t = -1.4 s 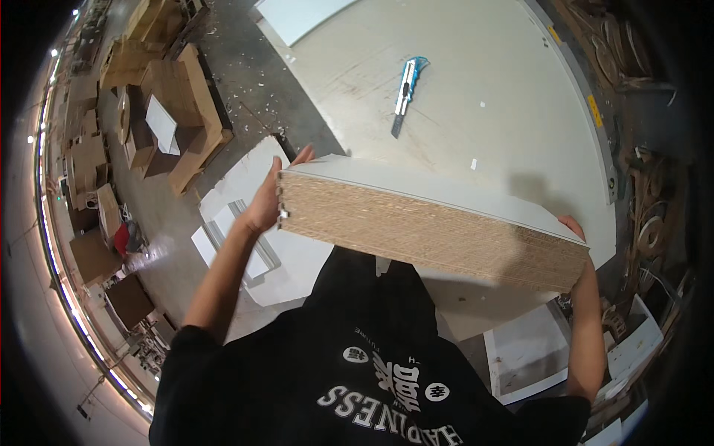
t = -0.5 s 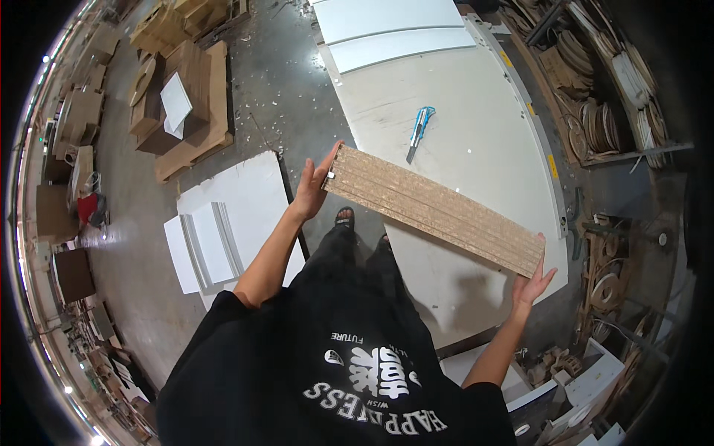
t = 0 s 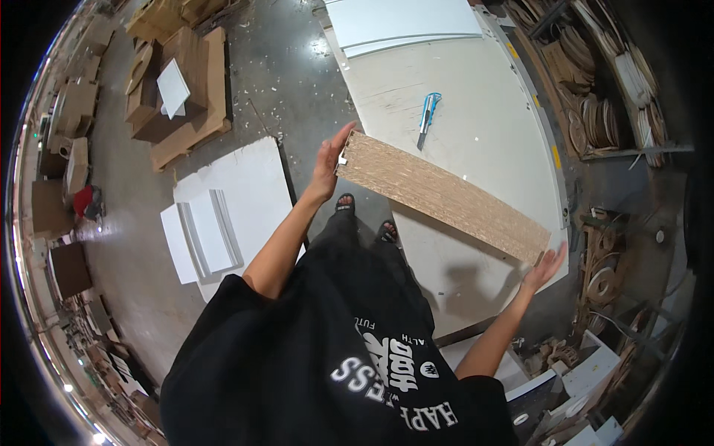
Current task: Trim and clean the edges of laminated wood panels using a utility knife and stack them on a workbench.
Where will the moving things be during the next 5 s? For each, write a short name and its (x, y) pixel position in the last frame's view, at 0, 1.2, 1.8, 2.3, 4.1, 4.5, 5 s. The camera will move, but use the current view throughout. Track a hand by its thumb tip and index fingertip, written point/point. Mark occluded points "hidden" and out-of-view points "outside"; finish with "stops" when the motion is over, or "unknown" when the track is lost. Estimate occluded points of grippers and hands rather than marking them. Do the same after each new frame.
blue utility knife: (427, 117) (412, 123) (345, 141) (340, 134) (358, 123) (346, 149) (331, 182)
left hand: (326, 139)/(353, 126) (404, 128)/(416, 123) (341, 118)/(361, 126) (338, 107)/(348, 128) (359, 135)/(350, 140) (327, 153)/(332, 147) (323, 198)/(327, 170)
right hand: (553, 249)/(560, 235) (364, 186)/(401, 143) (367, 188)/(399, 147) (368, 185)/(397, 144) (364, 190)/(400, 145) (370, 187)/(402, 146) (368, 183)/(400, 145)

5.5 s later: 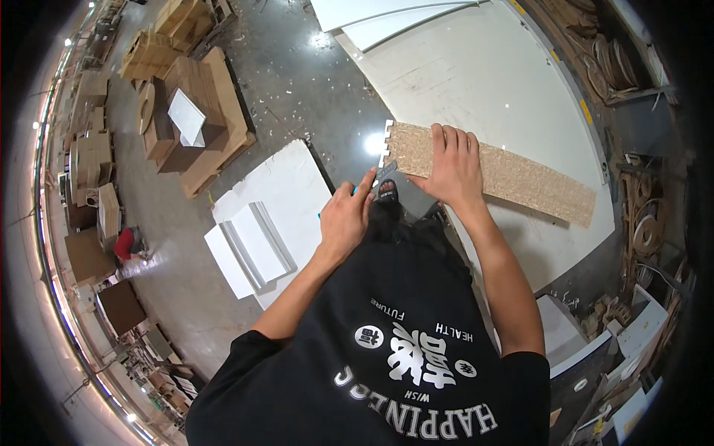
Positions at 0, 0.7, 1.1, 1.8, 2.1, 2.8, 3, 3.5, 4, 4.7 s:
stack of white panels with raw chipboard edges: (496, 172) (495, 173) (495, 174) (499, 177) (509, 185) (514, 182) (511, 181) (492, 152) (487, 180) (499, 245)
blue utility knife: (370, 182) (366, 166) (363, 103) (437, 89) hidden hidden hidden hidden hidden (428, 120)
left hand: (372, 198)/(373, 171) (366, 176)/(369, 153) (362, 114)/(363, 99) (432, 92)/(432, 91) (497, 156)/(490, 115) (501, 191)/(544, 150) (498, 186)/(539, 146) (506, 183)/(546, 140) (513, 194)/(531, 139) (500, 228)/(509, 202)
right hand: (413, 173)/(437, 127) (412, 174)/(437, 128) (415, 177)/(438, 129) (405, 176)/(435, 131) (402, 182)/(431, 145) (421, 209)/(419, 204) (413, 185)/(390, 161) (409, 160)/(406, 132) (412, 218)/(403, 195) (436, 309)/(436, 301)

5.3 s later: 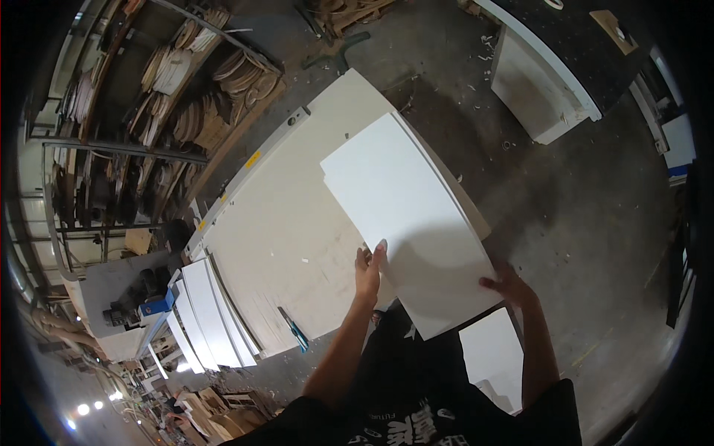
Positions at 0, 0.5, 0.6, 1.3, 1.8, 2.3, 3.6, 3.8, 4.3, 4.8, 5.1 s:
blue utility knife: (296, 331) (296, 331) (296, 331) hidden hidden hidden (305, 294) (292, 304) stops
stack of white panels with white banded edges: (219, 314) (219, 314) (219, 314) (219, 314) (219, 314) (219, 314) (219, 314) (219, 314) (222, 314) (233, 302) (239, 295)
left hand: (380, 245)/(361, 248) (357, 186)/(359, 199) (349, 189)/(356, 203) (357, 233)/(364, 234) (367, 242)/(367, 233) (395, 285)/(402, 281) (324, 300)/(307, 291) (269, 301)/(254, 292) (233, 320)/(219, 315) (225, 356)/(234, 367) (224, 356)/(228, 353)
right hand: (477, 282)/(486, 257) (413, 143)/(411, 151) (402, 148)/(405, 152) (428, 211)/(431, 192) (474, 286)/(477, 264) (482, 265)/(487, 252) (330, 281)/(330, 272) (289, 308)/(291, 293) (250, 303)/(268, 297) (256, 309)/(273, 298) (262, 304)/(276, 294)

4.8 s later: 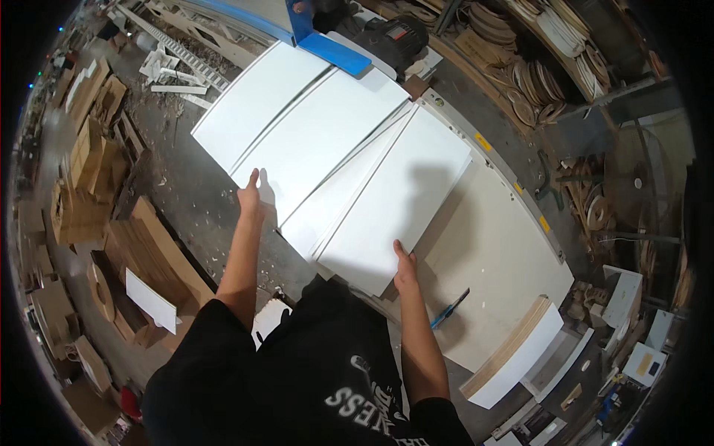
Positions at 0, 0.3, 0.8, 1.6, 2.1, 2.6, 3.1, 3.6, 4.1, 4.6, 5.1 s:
blue utility knife: (448, 311) (448, 311) (448, 311) (448, 311) (448, 311) (448, 311) (448, 311) (448, 311) (494, 306) (502, 309) (502, 309)
stack of white panels with white banded edges: (390, 201) (402, 208) (392, 192) (399, 192) (392, 203) (394, 200) (397, 217) (414, 261) (397, 252) (415, 281) (425, 281)
left hand: (252, 172)/(233, 186) (267, 186)/(274, 190) (306, 241)/(297, 250) (269, 149)/(261, 164) (317, 218)/(293, 186) (330, 221)/(303, 200) (339, 240)/(313, 225) (370, 295)/(345, 286) (355, 289)/(336, 281) (381, 333)/(351, 317) (458, 212)/(449, 172)
right hand: (395, 240)/(399, 242) (400, 243)/(402, 242) (407, 241)/(425, 246) (397, 250)/(392, 254) (398, 244)/(414, 257) (376, 239)/(390, 237) (376, 260)/(391, 256) (416, 298)/(422, 290) (439, 300)/(445, 289) (443, 333)/(457, 325) (417, 356)/(409, 339)

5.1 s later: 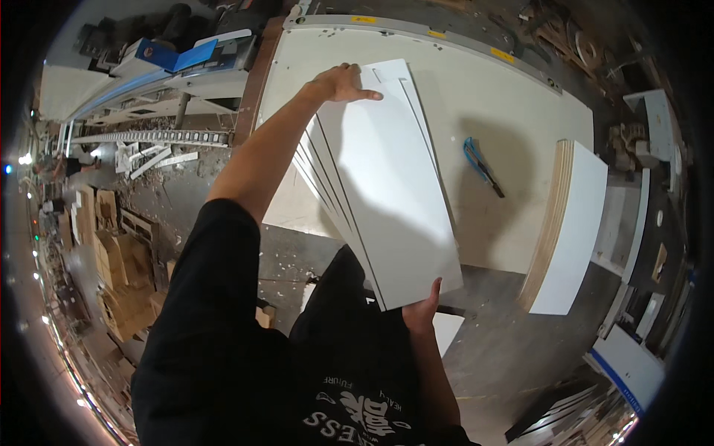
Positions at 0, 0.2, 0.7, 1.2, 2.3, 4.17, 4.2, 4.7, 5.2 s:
stack of white panels with white banded edges: (379, 184) (386, 193) (380, 195) (392, 223) (376, 226) (349, 197) (352, 194) (367, 204) (383, 176)
left hand: (379, 96)/(353, 68) (363, 117)/(334, 99) (343, 121)/(320, 110) (333, 163)/(305, 155) (291, 276)/(284, 262) (306, 283)/(271, 260) (307, 282)/(272, 259) (334, 276)/(301, 254) (339, 269)/(325, 270)
right hand: (437, 280)/(422, 264) (410, 286)/(428, 269) (431, 272)/(419, 262) (472, 272)/(461, 266) (457, 186)/(455, 159) (404, 173)/(386, 94) (384, 195)/(352, 117) (373, 231)/(330, 204) (344, 254)/(314, 222)

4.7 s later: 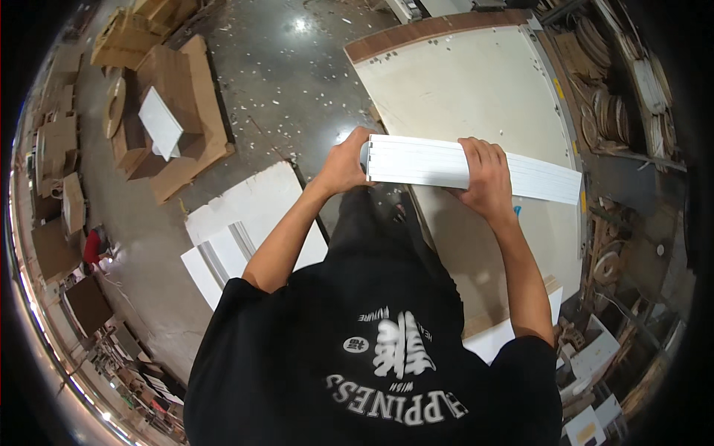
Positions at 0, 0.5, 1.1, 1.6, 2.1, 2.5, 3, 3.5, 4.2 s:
blue utility knife: (518, 211) (518, 211) (506, 231) (338, 235) (377, 143) (373, 116) (381, 128) (371, 128) (371, 209)
stack of white panels with white banded edges: (474, 167) (491, 165) (488, 164) (489, 171) (488, 169) (480, 165) (487, 157) (490, 156) (488, 167)
left hand: (380, 178)/(376, 137) (367, 177)/(353, 165) (488, 222)/(493, 217) (336, 240)/(330, 233) (363, 129)/(372, 122) (372, 134)/(361, 128) (396, 134)/(384, 124) (390, 134)/(379, 130) (380, 209)/(374, 179)
right hand: (452, 185)/(464, 140) (415, 174)/(432, 133) (417, 176)/(431, 130) (427, 179)/(442, 134) (429, 180)/(444, 134) (421, 177)/(441, 134) (445, 168)/(453, 124) (446, 163)/(456, 117) (433, 176)/(447, 131)

